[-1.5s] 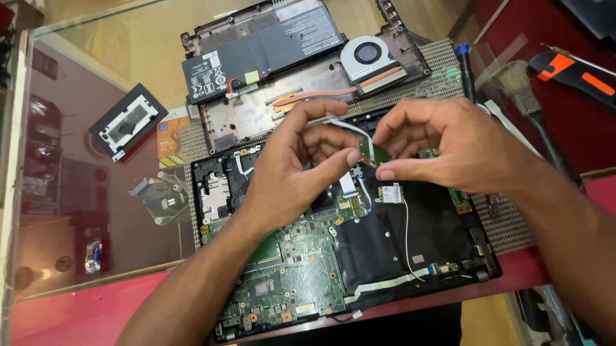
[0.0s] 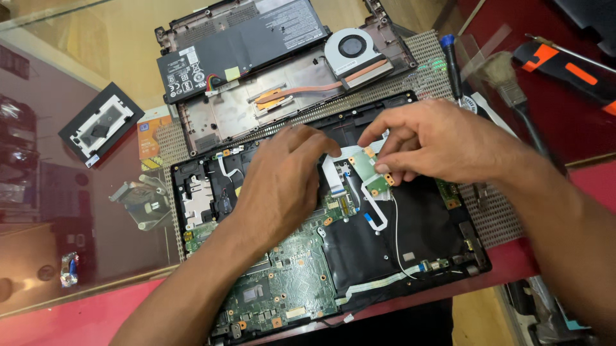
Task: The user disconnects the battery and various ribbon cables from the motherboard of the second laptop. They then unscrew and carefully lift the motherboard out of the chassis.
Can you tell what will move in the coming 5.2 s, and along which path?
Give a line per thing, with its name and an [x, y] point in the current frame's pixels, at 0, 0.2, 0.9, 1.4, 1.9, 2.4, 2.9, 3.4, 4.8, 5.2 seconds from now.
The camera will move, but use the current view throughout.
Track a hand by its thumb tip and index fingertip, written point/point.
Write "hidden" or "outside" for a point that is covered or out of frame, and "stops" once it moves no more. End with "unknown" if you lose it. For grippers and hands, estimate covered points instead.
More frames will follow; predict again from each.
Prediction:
small green circuit board with white ribbon cable: [371, 171] [367, 173] [374, 162] [387, 128] [374, 122] [364, 117] [378, 130] [373, 99] [348, 122] [331, 139]
left hand: [300, 161]/[334, 149] [300, 165]/[333, 153] [298, 164]/[331, 150] [305, 156]/[335, 131] [357, 168]/[369, 142] [337, 166]/[363, 134] [315, 155]/[343, 127] [262, 157]/[280, 134] [252, 159]/[267, 143] [245, 170]/[280, 143]
right hand: [376, 168]/[361, 150] [373, 172]/[359, 154] [380, 160]/[366, 144] [398, 127]/[382, 105] [383, 126]/[383, 96] [386, 138]/[374, 65] [386, 164]/[365, 94] [367, 145]/[384, 68] [360, 150]/[342, 92] [343, 171]/[333, 104]

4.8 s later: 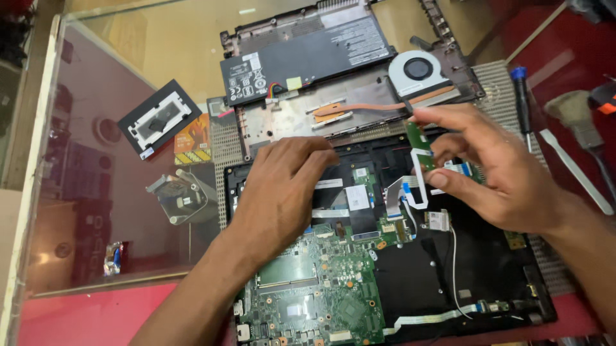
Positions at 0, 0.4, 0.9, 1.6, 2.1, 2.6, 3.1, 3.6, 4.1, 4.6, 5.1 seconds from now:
small green circuit board with white ribbon cable: [420, 147] [401, 163] [412, 180] [416, 222] [393, 211] [383, 210] [375, 214] [419, 195] [422, 167] [409, 171] [392, 169]
left hand: [313, 172]/[330, 158] [308, 183]/[349, 161] [407, 178]/[402, 145] [413, 214]/[409, 191] [377, 201]/[379, 183] [368, 206]/[368, 185] [353, 204]/[351, 183] [400, 191]/[398, 171] [409, 163]/[400, 153] [396, 179]/[399, 147] [392, 196]/[370, 165]
right hand: [429, 177]/[417, 115] [406, 196]/[411, 128] [417, 222]/[426, 155] [427, 255]/[421, 203] [480, 167]/[498, 132] outside [556, 329]/[534, 332] [479, 265]/[480, 210] [432, 199]/[426, 163] [431, 190]/[422, 165] [425, 198]/[412, 159]

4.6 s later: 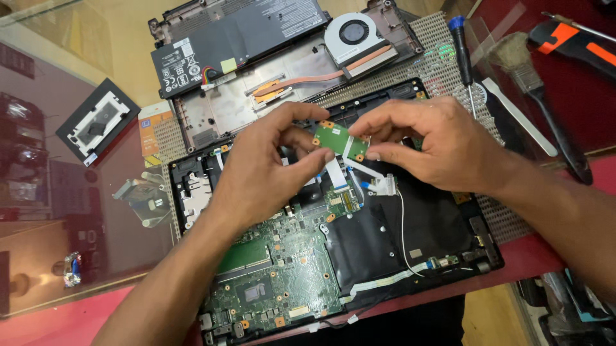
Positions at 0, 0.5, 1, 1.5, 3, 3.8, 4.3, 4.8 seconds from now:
small green circuit board with white ribbon cable: [341, 141] [321, 142] [320, 140] [330, 136] [191, 64] [237, 105] [275, 133] [263, 118]
left hand: [327, 151]/[328, 119] [324, 170]/[297, 141] [267, 136]/[281, 130] [232, 119]/[255, 113] [194, 99]/[145, 57] [228, 125]/[221, 89] [267, 154]/[264, 123] [253, 138]/[250, 110]
right hand: [366, 158]/[353, 133] [358, 167]/[340, 129] [370, 156]/[345, 137] [377, 145]/[354, 130] [374, 127]/[359, 111] [373, 136]/[357, 125] [372, 133]/[356, 127] [369, 123]/[356, 109]

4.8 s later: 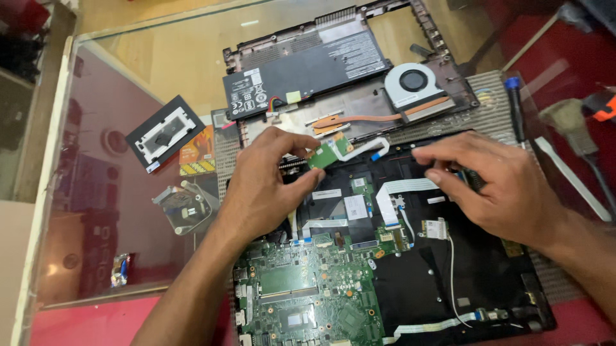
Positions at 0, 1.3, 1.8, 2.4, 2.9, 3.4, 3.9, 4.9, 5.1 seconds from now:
small green circuit board with white ribbon cable: [329, 152] [334, 166] [329, 172] [330, 171] [331, 170] [333, 171] [336, 170] stops
left hand: [318, 169]/[318, 143] [314, 173]/[318, 143] [289, 161]/[308, 153] [329, 184]/[331, 164] [330, 184]/[330, 169] [330, 184]/[331, 171] [331, 174]/[330, 175] [325, 196]/[325, 192] [321, 199]/[327, 191]
right hand: [432, 170]/[420, 155] [356, 176]/[348, 151] [348, 180]/[339, 158] [360, 186]/[344, 154] [374, 182]/[361, 165] [376, 179]/[361, 169] [377, 179]/[367, 175] [387, 187]/[379, 185] [387, 186]/[380, 184]

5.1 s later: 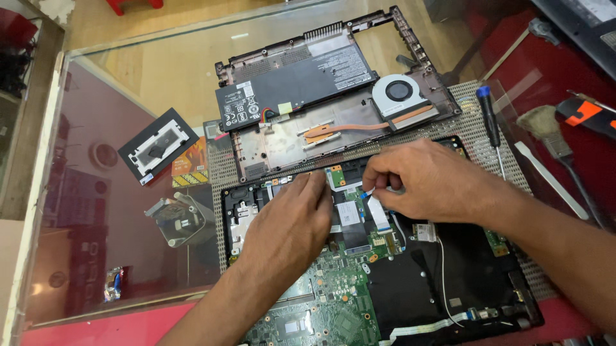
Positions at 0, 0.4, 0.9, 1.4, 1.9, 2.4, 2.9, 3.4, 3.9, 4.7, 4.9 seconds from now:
left hand: [316, 207]/[321, 199] [321, 224]/[333, 196] [329, 229]/[337, 196] [326, 230]/[341, 194] [325, 226]/[342, 193] [325, 227]/[342, 193] [326, 226]/[343, 193] [330, 225]/[351, 191] [319, 219]/[325, 194] [305, 212]/[327, 193] [304, 214]/[326, 195]
right hand: [379, 192]/[372, 191] [376, 193]/[371, 190] [373, 198]/[376, 195] [371, 192]/[374, 189] [371, 192]/[374, 190] [372, 193]/[374, 192] [372, 193]/[375, 192] [370, 192]/[373, 193] [371, 197]/[370, 192] [371, 197]/[362, 186] [377, 192]/[356, 192]

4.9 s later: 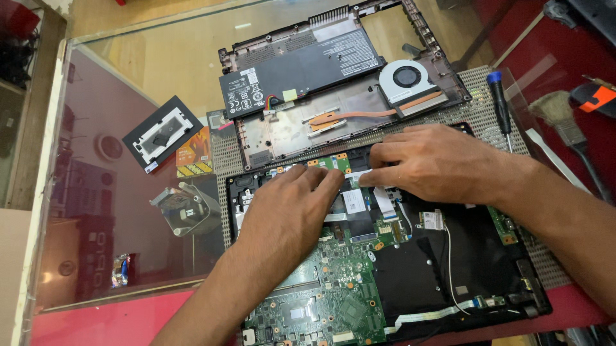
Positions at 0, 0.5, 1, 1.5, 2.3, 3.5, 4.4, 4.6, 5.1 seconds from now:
black screwdriver with blue cap: [505, 130] [505, 130] [505, 130] [505, 130] [505, 130] outside [281, 71] [269, 66] [259, 68]
left hand: [308, 201]/[330, 182] [313, 203]/[332, 189] [311, 202]/[332, 184] [316, 211]/[345, 178] [329, 212]/[359, 182] [271, 170]/[303, 142] [243, 126]/[254, 110] [243, 124]/[254, 109] [252, 129]/[260, 116]
right hand: [382, 179]/[360, 179] [385, 190]/[368, 182] [378, 183]/[372, 183] [381, 182]/[375, 173] [382, 178]/[379, 173] outside [285, 73]/[283, 59] [265, 66]/[265, 50] [255, 77]/[257, 61]

